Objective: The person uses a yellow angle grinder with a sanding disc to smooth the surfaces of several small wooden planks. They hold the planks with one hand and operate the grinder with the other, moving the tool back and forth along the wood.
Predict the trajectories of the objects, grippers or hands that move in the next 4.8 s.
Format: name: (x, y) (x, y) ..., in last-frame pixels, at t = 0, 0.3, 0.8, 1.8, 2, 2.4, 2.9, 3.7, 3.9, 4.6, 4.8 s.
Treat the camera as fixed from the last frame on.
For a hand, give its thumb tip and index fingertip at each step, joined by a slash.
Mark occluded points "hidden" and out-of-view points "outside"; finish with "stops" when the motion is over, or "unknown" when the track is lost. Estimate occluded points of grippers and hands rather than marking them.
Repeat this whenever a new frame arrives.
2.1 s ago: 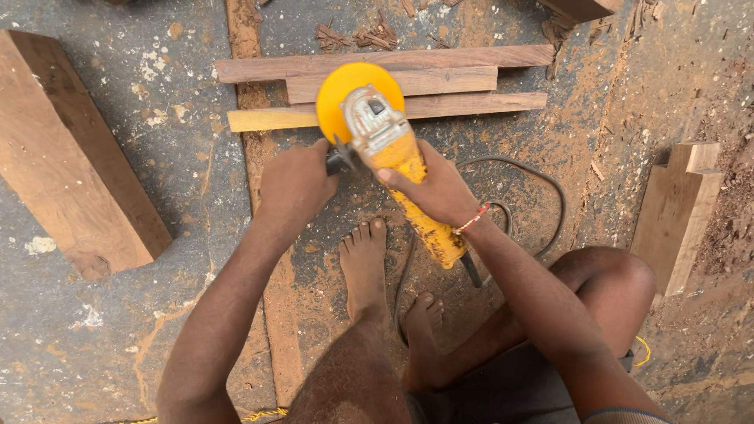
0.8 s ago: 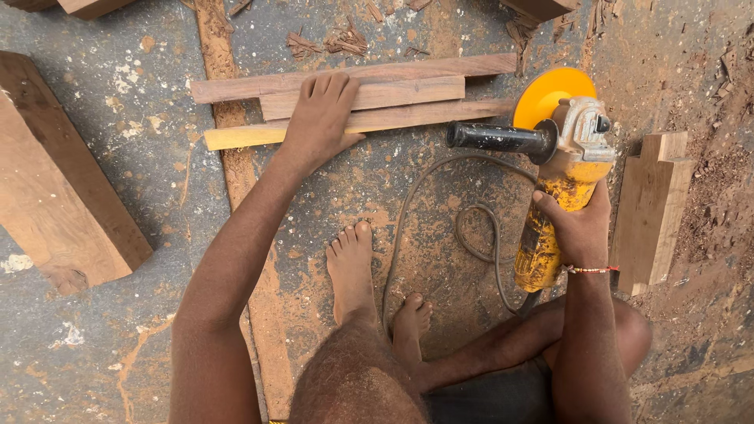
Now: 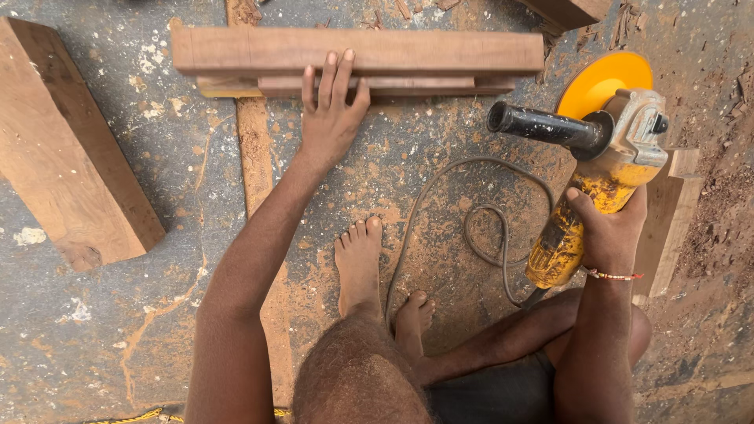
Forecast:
yellow angle grinder: (610, 168) (597, 170) (416, 210) (333, 197) (418, 199) (520, 196) (593, 204) (582, 160) (555, 121) (601, 73) (608, 88)
long wooden piece with forked ends: (359, 59) (363, 72) (356, 84) (356, 84) (356, 84) (356, 84) (362, 80) (372, 94) (377, 94) (377, 102) (367, 114)
left hand: (354, 99)/(359, 85) (359, 110)/(350, 105) (281, 268)/(280, 226) (245, 256)/(243, 246) (326, 232)/(322, 222) (421, 199)/(418, 190) (380, 106)/(344, 51) (386, 130)/(356, 56) (383, 107)/(356, 51) (409, 105)/(392, 81) (401, 123)/(387, 98)
right hand: (573, 191)/(609, 162) (559, 192)/(594, 165) (405, 244)/(424, 192) (329, 236)/(342, 175) (407, 232)/(429, 180) (500, 224)/(526, 190) (561, 230)/(591, 201) (548, 188)/(579, 154) (524, 154)/(555, 116) (559, 105)/(598, 64) (566, 120)/(604, 81)

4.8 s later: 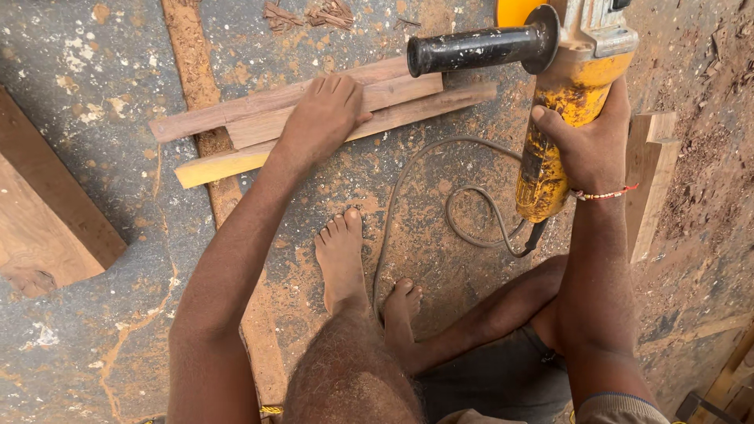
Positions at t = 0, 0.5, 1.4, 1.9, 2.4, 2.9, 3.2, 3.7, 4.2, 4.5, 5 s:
yellow angle grinder: (580, 77) (495, 100) (444, 109) (367, 124) (224, 156) (198, 164) (182, 162) (197, 158) (327, 134) (403, 121) (571, 98)
long wooden piece with forked ends: (332, 108) (328, 121) stops
left hand: (370, 121)/(353, 96) (375, 135)/(340, 87) (335, 147)/(317, 124) (269, 183)/(245, 165) (147, 238)/(121, 231) (137, 252)/(110, 245) (125, 255)/(98, 250) (143, 251)/(116, 246) (246, 212)/(220, 199) (304, 188)/(282, 172) (348, 162)/(339, 107)
right hand: (540, 111)/(575, 69) (471, 132)/(499, 91) (430, 140)/(453, 96) (364, 161)/(382, 113) (236, 193)/(228, 123) (211, 198)/(197, 134) (206, 198)/(193, 131) (215, 195)/(199, 125) (333, 170)/(339, 105) (399, 156)/(415, 94) (539, 136)/(570, 91)

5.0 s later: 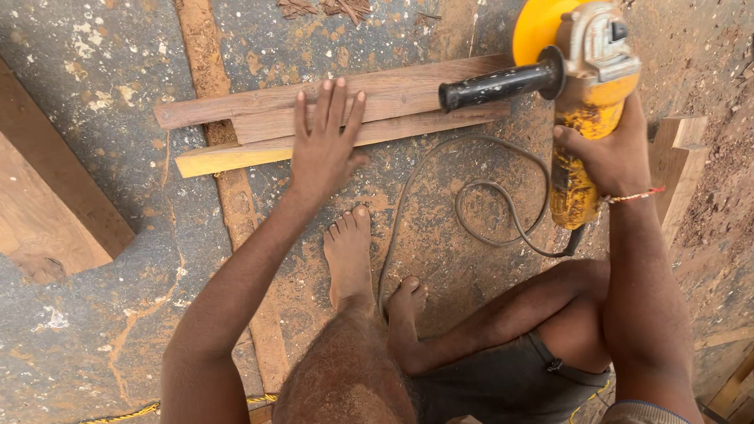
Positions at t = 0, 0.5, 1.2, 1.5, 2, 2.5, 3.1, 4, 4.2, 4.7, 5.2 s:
yellow angle grinder: (591, 94) (610, 106) (396, 137) (247, 161) (200, 180) (182, 166) (182, 172) (317, 151) (388, 139) (525, 134) (305, 136)
long wooden piece with forked ends: (336, 112) (338, 48) (306, 66) stops
left hand: (363, 145)/(361, 87) (345, 43)/(324, 16) (279, 212)/(264, 179) (162, 244)/(168, 223) (124, 262)/(138, 248) (112, 249)/(127, 240) (111, 251)/(128, 241) (223, 218)/(226, 211) (281, 199)/(280, 192) (418, 133)/(401, 131) (201, 209)/(210, 211)
right hand: (557, 131)/(590, 88) (568, 141)/(610, 96) (389, 179)/(402, 120) (259, 202)/(256, 128) (214, 217)/(211, 144) (196, 208)/(191, 137) (194, 215)/(192, 145) (320, 198)/(331, 132) (382, 184)/(403, 122) (497, 167)/(522, 123) (305, 189)/(323, 122)

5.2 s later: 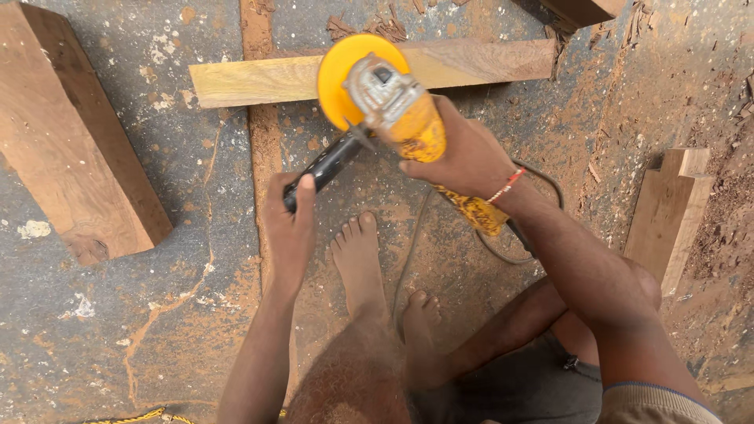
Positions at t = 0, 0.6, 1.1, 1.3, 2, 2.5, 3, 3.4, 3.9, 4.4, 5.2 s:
yellow angle grinder: (409, 124) (450, 125) (606, 138) (560, 136) (555, 137) (584, 131) (522, 140) (595, 159) (376, 151) (174, 221) (301, 191)
left hand: (307, 180)/(307, 186) (345, 172)/(341, 175) (513, 122)/(493, 125) (466, 134)/(452, 137) (469, 128)/(451, 134) (496, 106)/(475, 116) (430, 142)/(415, 151) (505, 136)/(482, 140) (265, 195)/(264, 197) (104, 298)/(116, 294) (230, 233)/(240, 229)
right hand: (404, 170)/(425, 113) (440, 170)/(465, 112) (570, 165)/(604, 128) (537, 171)/(564, 134) (544, 174)/(576, 134) (562, 161)/(593, 130) (521, 178)/(547, 135) (562, 182)/(590, 148) (368, 194)/(391, 131) (191, 267)/(178, 186) (306, 229)/(306, 161)

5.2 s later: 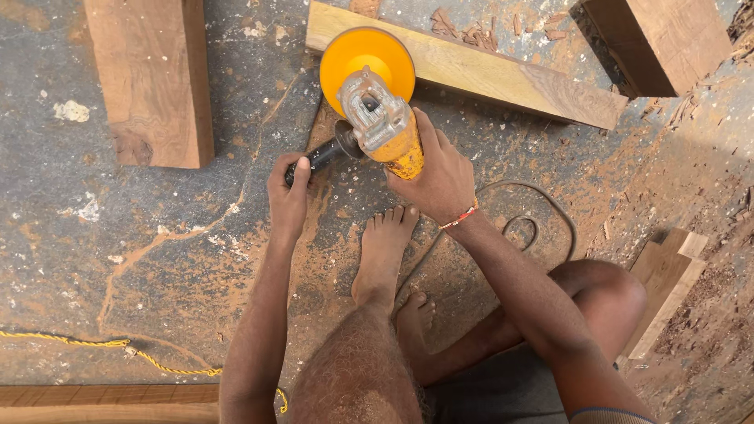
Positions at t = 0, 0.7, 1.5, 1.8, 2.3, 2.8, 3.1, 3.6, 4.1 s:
yellow angle grinder: (391, 139) (617, 205) (666, 247) (622, 195) (604, 165) (670, 213) (686, 217) (603, 151) (471, 46)
long wooden piece with forked ends: (468, 71) (468, 71) (488, 36) (463, 37) (445, 51) (459, 47) (471, 52) (474, 67) (474, 67)
left hand: (305, 161)/(310, 162) (538, 190)/(530, 168) (505, 72)/outside (479, 84)/(515, 11) (464, 83)/(489, 34) (473, 81)/(514, 13) (479, 78)/outside (509, 135)/(487, 93) (355, 65)/(350, 62)
right hand: (390, 174)/(418, 108) (582, 222)/(635, 190) (633, 256)/(671, 240) (594, 216)/(641, 191) (579, 183)/(625, 157) (639, 217)/(667, 208) (651, 223)/(685, 209) (576, 172)/(607, 145) (454, 92)/(486, 47)

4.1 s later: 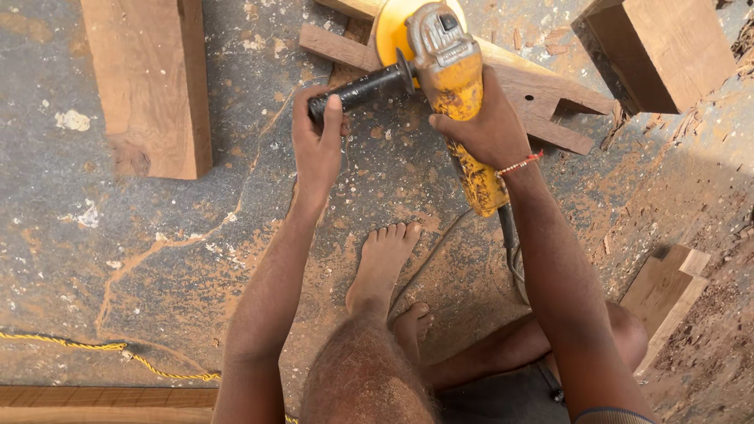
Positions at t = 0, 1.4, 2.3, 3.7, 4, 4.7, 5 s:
yellow angle grinder: (450, 77) (604, 236) (601, 171) (658, 196) (686, 218) (528, 192) (512, 181)
long wooden piece with forked ends: (462, 73) (462, 73) (462, 73) (474, 82) (477, 72) (432, 100) (432, 100)
left hand: (335, 99)/(332, 93) (535, 194)/(512, 190) (508, 143)/(487, 148) (340, 7)/(356, 35) outside/(337, 32) (269, 86)/(269, 75) (279, 93)/(277, 81)
right hand: (435, 122)/(467, 75) (569, 246)/(600, 224) (577, 197)/(615, 167) (616, 217)/(666, 191) (633, 238)/(687, 215) (501, 225)/(537, 185) (487, 213)/(523, 171)

